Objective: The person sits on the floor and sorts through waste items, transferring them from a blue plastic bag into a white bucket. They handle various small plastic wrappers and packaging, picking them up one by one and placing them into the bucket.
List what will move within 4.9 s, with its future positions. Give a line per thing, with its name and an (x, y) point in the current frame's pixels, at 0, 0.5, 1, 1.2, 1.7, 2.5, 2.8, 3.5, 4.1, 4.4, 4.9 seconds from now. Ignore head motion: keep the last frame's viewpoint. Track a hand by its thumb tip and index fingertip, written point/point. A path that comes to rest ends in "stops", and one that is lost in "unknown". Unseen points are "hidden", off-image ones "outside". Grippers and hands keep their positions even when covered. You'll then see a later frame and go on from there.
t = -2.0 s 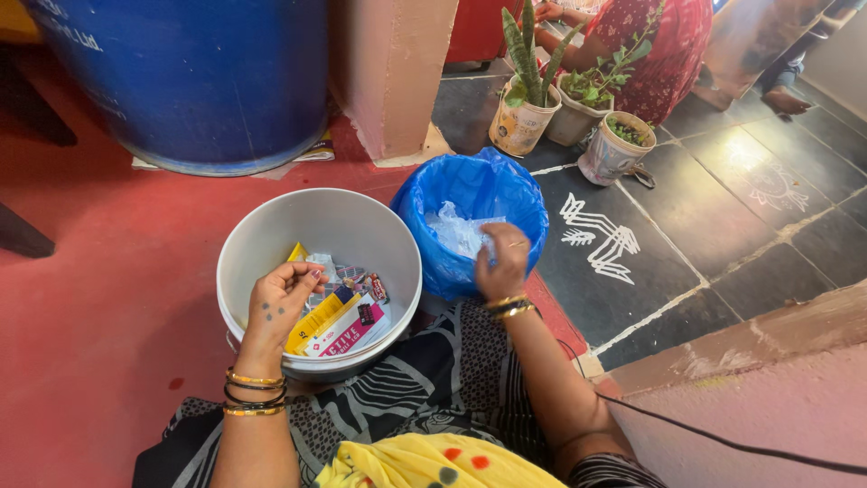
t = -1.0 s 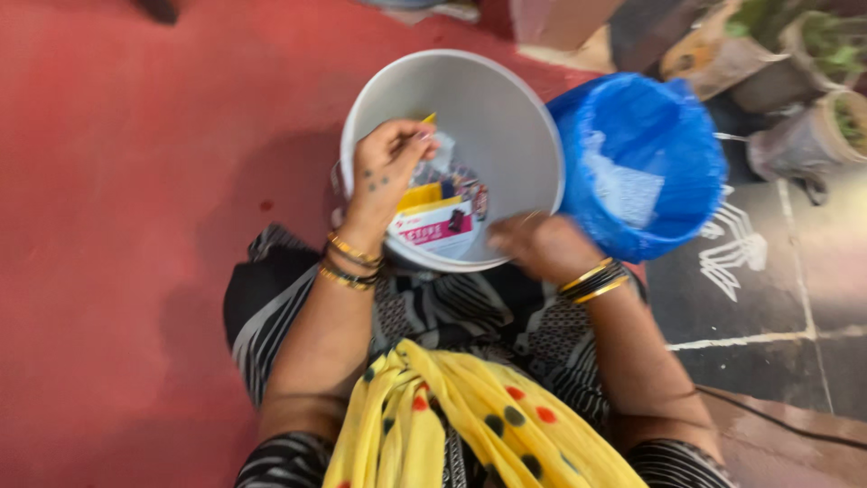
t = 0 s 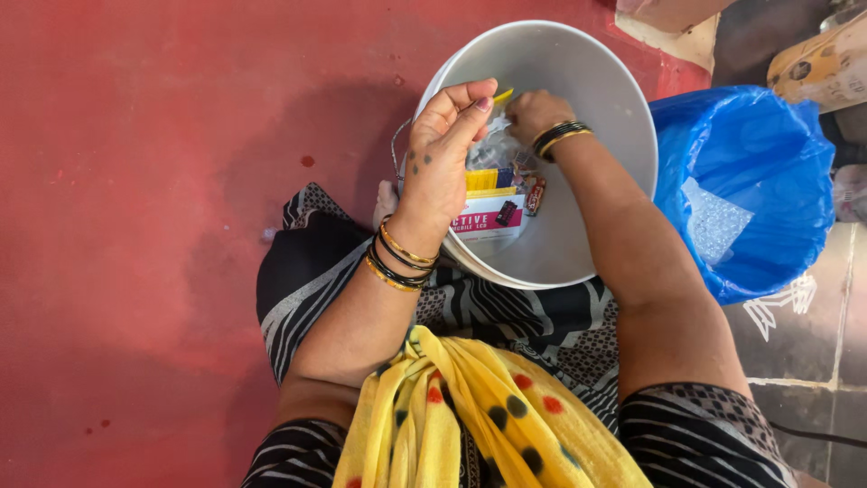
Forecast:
white crumpled plastic sheet: (499, 136) (587, 123) (561, 184) (566, 178) (565, 173) (539, 164) (532, 160) (516, 143) (542, 135) (577, 168) (573, 183)
clear plastic strip: hidden hidden hidden hidden (617, 153) (649, 137) (769, 145) (724, 190) (803, 199) (794, 191) (794, 191)
left hand: (485, 106)/(492, 90) (574, 164)/(559, 96) (570, 184)/(576, 163) (557, 184)/(565, 164) (551, 171)/(556, 153) (530, 174)/(538, 155) (531, 163)/(538, 147) (522, 103)/(525, 83) (536, 124)/(539, 122) (551, 151)/(555, 145) (568, 193)/(565, 179)
right hand: (510, 128)/(514, 122) (613, 148)/(617, 138) (595, 180)/(599, 173) (608, 175)/(623, 175) (645, 166)/(657, 155) (734, 176)/(740, 170) (850, 217)/(862, 212) (728, 231)/(770, 220) (765, 203)/(800, 178) (614, 200)/(679, 135) (600, 180)/(599, 161)

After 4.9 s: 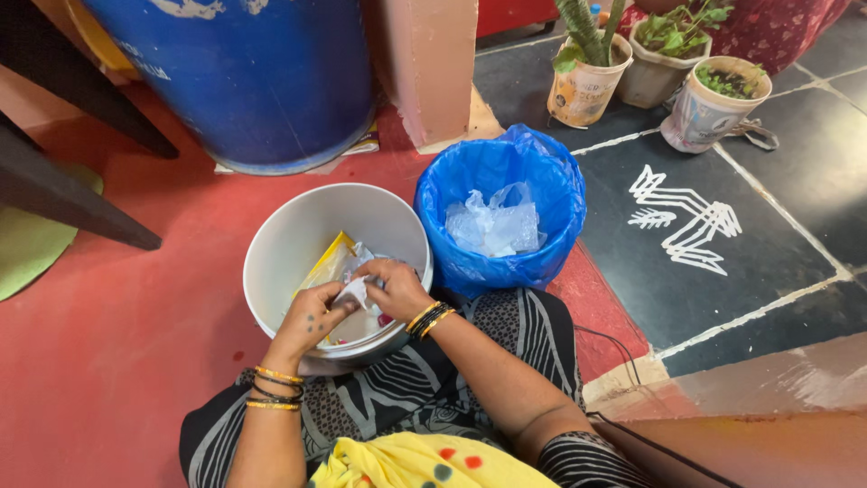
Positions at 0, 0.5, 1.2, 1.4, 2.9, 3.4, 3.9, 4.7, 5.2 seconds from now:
white crumpled plastic sheet: (354, 298) (360, 283) (362, 290) (377, 285) (362, 269) (498, 166) (516, 198) (503, 225) (505, 228)
left hand: (354, 306)/(351, 298) (339, 291)/(338, 285) (326, 306)/(325, 288) (343, 325)/(345, 305) (298, 282)/(303, 278) (308, 285)/(313, 275) (311, 285)/(315, 277) stops
right hand: (369, 285)/(357, 276) (388, 254)/(387, 246) (411, 248)/(406, 240) (413, 247)/(407, 241) (450, 232)/(437, 235) (602, 164)/(592, 164) (599, 192)/(590, 191) (526, 205)/(527, 206) (537, 213)/(533, 203)

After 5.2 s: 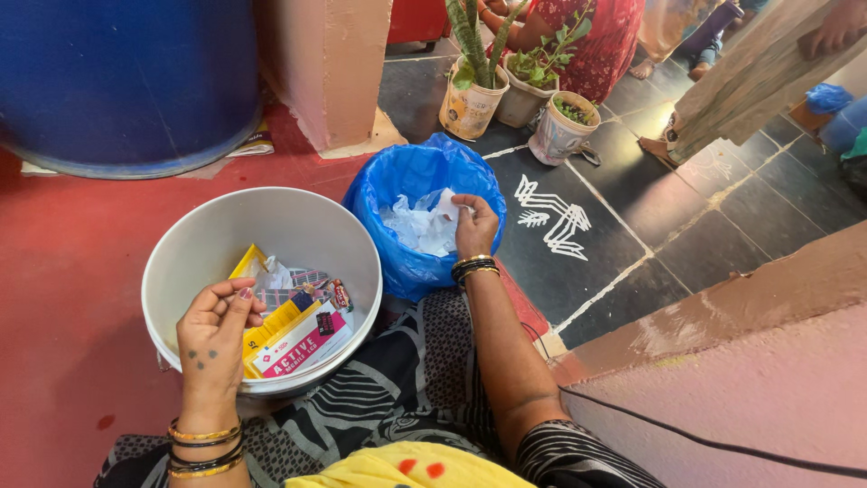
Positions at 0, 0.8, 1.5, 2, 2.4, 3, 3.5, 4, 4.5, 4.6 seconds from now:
left hand: (246, 292)/(251, 280) (252, 293)/(257, 282) (186, 306)/(182, 291) (112, 344)/(146, 296) (99, 346)/(134, 300) (210, 299)/(206, 285) (294, 303)/(278, 280) (287, 312)/(269, 286) (281, 303)/(268, 302) (279, 302)/(267, 301)
right hand: (460, 207)/(456, 198) (437, 214)/(432, 208) (449, 205)/(452, 197) (333, 230)/(332, 226) (326, 307)/(330, 305) (289, 275)/(284, 276) (305, 312)/(286, 264) (320, 288)/(317, 272) (333, 272)/(339, 269) (336, 269)/(339, 267)

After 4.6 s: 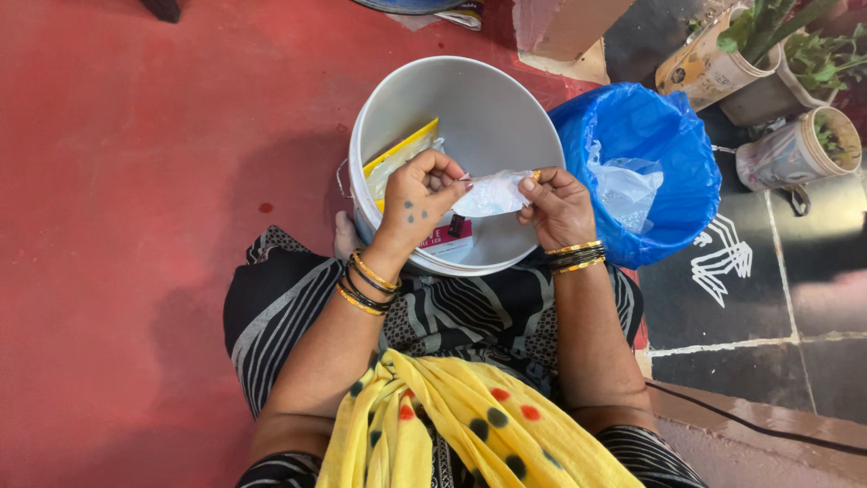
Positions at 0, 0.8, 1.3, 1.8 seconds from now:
small brown candy wrapper with white inside: (496, 194) (617, 209) hidden hidden
left hand: (468, 184)/(459, 176) (423, 151)/(419, 141) (320, 147)/(357, 123) (325, 144)/(361, 128)
right hand: (528, 181)/(531, 180) (641, 173)/(646, 161) (437, 201)/(432, 199) (443, 228)/(435, 217)

